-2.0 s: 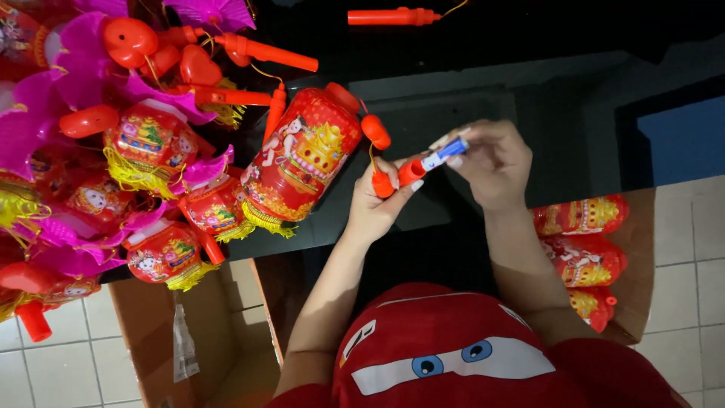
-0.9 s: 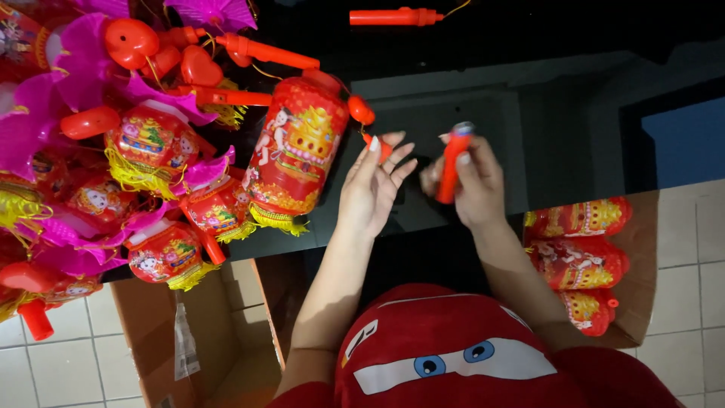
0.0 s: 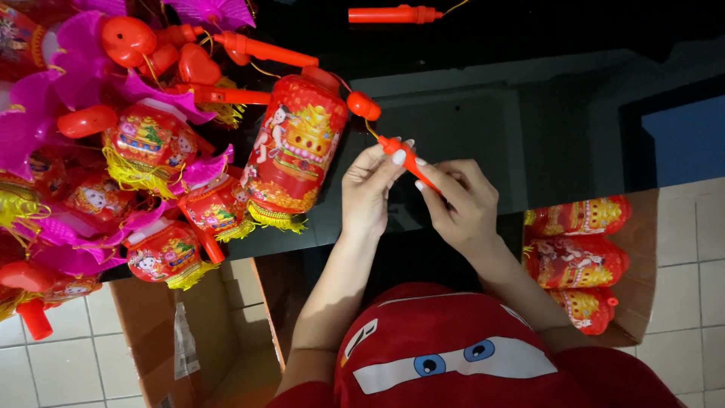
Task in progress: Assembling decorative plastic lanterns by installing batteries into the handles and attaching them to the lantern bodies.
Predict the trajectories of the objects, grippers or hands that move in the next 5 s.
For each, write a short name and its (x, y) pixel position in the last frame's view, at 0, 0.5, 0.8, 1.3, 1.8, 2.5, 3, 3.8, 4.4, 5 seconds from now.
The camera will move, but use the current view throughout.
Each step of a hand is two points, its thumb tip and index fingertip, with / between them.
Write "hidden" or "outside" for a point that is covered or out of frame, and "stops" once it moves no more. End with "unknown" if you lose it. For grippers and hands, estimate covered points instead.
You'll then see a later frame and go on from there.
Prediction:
red cylindrical lantern with yellow fringe: (296, 145) (300, 149) (299, 148) (301, 151) (301, 151) (303, 154) (311, 163) (327, 173) (412, 181) (449, 127)
red plastic handle tube: (424, 176) (422, 174) (431, 184) (430, 197) (428, 186) (424, 201) (426, 202) (488, 160) (482, 173) (530, 91)
left hand: (404, 156)/(399, 140) (407, 161)/(405, 138) (405, 167)/(406, 141) (404, 171)/(408, 146) (404, 171)/(403, 143) (400, 170)/(404, 145) (412, 192)/(412, 163) (355, 218)/(316, 140) (398, 226)/(366, 137) (413, 252)/(423, 197)
right hand: (421, 180)/(418, 165) (434, 184)/(442, 169) (427, 192)/(431, 173) (427, 194)/(412, 182) (422, 191)/(419, 172) (427, 186)/(408, 178) (430, 188)/(399, 183) (482, 162)/(468, 136) (438, 214)/(440, 140) (515, 118)/(470, 93)

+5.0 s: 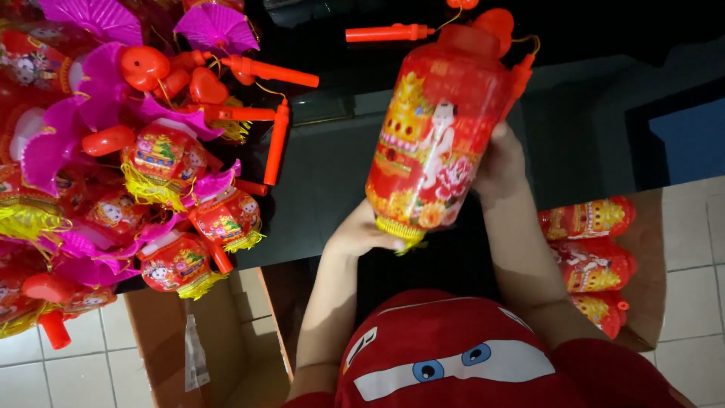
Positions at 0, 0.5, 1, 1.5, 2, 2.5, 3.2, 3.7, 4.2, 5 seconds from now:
red cylindrical lantern with yellow fringe: (438, 134) (465, 108) (447, 111) (396, 155) (366, 157) (392, 172) (366, 156) (371, 144) stops
red plastic handle tube: (511, 96) (541, 75) (513, 103) (470, 146) (448, 169) (456, 167) (479, 147) (437, 152) stops
left hand: (410, 255)/(419, 202) (379, 217)/(396, 215) (381, 205)/(378, 182) (413, 204)/(345, 126) (335, 174)/(357, 146) (404, 248)/(369, 155) (393, 213)/(367, 146) (332, 148)/(362, 141) (334, 152)/(365, 145) (334, 154)/(367, 146)
right hand: (498, 122)/(456, 101) (542, 94)/(489, 73) (489, 108)/(472, 101) (468, 138)/(471, 115) (462, 146)/(425, 140) (445, 175)/(449, 138) (497, 132)/(492, 111) (439, 137)/(422, 129) (442, 135)/(422, 147) (438, 140)/(420, 139)

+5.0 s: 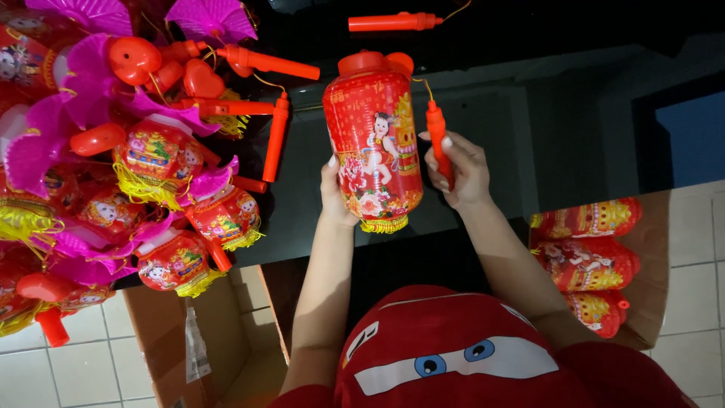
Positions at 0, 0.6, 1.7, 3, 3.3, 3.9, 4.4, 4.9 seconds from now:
red cylindrical lantern with yellow fringe: (374, 142) (375, 142) (375, 142) (349, 169) (329, 158) stops
red plastic handle tube: (441, 150) (446, 149) (446, 150) (461, 185) stops
left hand: (335, 151)/(369, 143) (334, 151)/(371, 142) (334, 152)/(368, 143) (447, 180)/(444, 149) (437, 178)/(430, 150) (425, 174)/(423, 147) (421, 175)/(421, 147) (417, 173)/(417, 145)
right hand: (444, 137)/(425, 135) (452, 134)/(429, 140) (451, 138)/(428, 143) (479, 187)/(465, 162) (480, 185)/(469, 186) (487, 179)/(483, 185) (482, 184)/(481, 183) (475, 188)/(481, 173)

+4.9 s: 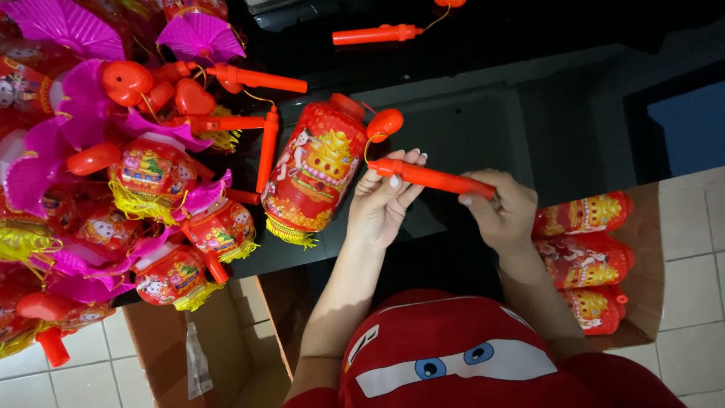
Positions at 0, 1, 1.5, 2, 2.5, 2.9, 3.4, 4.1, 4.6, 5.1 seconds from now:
red cylindrical lantern with yellow fringe: (315, 168) (315, 168) (315, 168) (315, 168) (315, 168) (327, 172) (308, 163) (309, 162) (299, 168) (297, 174)
red plastic handle tube: (449, 182) (452, 184) (450, 183) (436, 199) (438, 229) (449, 127) (453, 176) (446, 139) (479, 124) (444, 186)
blue and white AA battery: hidden hidden hidden (397, 155) (402, 166) (411, 180) (395, 169) (423, 130) stops
blue and white AA battery: hidden hidden hidden hidden hidden (419, 195) (408, 175) (432, 129) stops
left hand: (403, 178)/(402, 150) (403, 174)/(407, 149) (398, 172)/(403, 148) (380, 142)/(405, 133) (388, 136)/(415, 132) (411, 147)/(448, 143) (385, 139)/(410, 131) (371, 137)/(379, 128) (372, 146)/(381, 130) (381, 156)/(386, 146)
right hand: (460, 190)/(465, 175) (456, 190)/(464, 177) (464, 191)/(464, 179) (454, 215)/(444, 213) (442, 251)/(434, 243) (458, 96)/(452, 84) (425, 169)/(428, 154) (434, 140)/(440, 127) (461, 115)/(463, 104) (438, 200)/(449, 189)

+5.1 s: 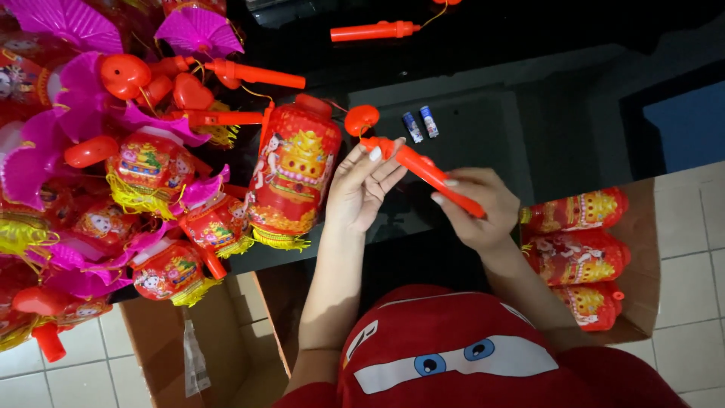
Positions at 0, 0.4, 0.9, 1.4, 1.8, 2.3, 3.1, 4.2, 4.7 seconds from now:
red cylindrical lantern with yellow fringe: (294, 169) (296, 172) (296, 172) (296, 172) (296, 172) (296, 172) (296, 172) (360, 161) (393, 126)
red plastic handle tube: (441, 181) (429, 173) (437, 180) (443, 173) (440, 177) (441, 178) (446, 176) (430, 147) (451, 134)
left hand: (378, 151)/(384, 142) (383, 155)/(387, 139) (388, 158)/(389, 141) (390, 159)/(389, 140) (395, 160)/(392, 142) (395, 161)/(393, 142) (404, 162)/(399, 143) (366, 237)/(313, 161) (404, 233)/(357, 148)
right hand: (435, 195)/(445, 184) (438, 185)/(436, 184) (442, 194)/(451, 169) (445, 192)/(468, 169) (462, 183)/(465, 180) (459, 184)/(463, 178) (451, 183)/(455, 178) (406, 193)/(409, 154) (414, 172)/(420, 114)

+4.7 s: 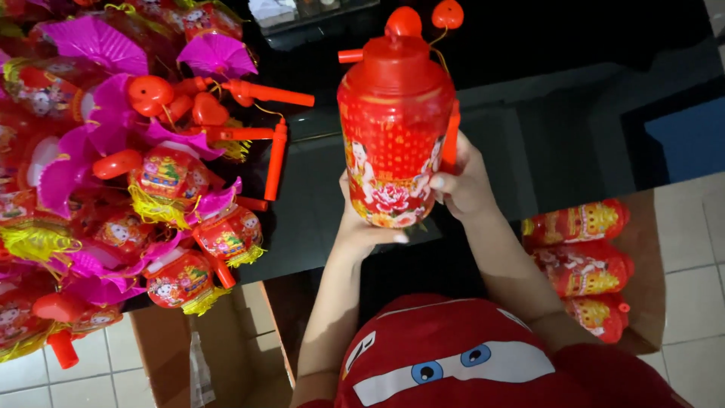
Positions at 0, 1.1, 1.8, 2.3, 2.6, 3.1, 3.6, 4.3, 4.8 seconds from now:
red cylindrical lantern with yellow fringe: (395, 138) (385, 140) (353, 182) (566, 106) (551, 89) (576, 158) outside stops
red plastic handle tube: (450, 145) (448, 162) hidden hidden hidden (563, 204) hidden hidden hidden
red cylindrical lantern with heart charm and handle: hidden hidden hidden outside outside outside outside outside (511, 15)
left hand: (407, 240)/(362, 160) (374, 191)/(351, 138) (341, 251)/(319, 175) (523, 140)/(487, 98) (523, 128)/(485, 84) (533, 130)/(512, 88) (340, 77)/(306, 51) (368, 100)/(339, 71) (449, 132)/(364, 10)
right hand: (416, 181)/(421, 127) (447, 143)/(428, 146) (404, 173)/(383, 129) (568, 132)/(578, 107) (543, 117)/(538, 113) (612, 173)/(619, 163) (474, 56)/(508, 17) outside outside

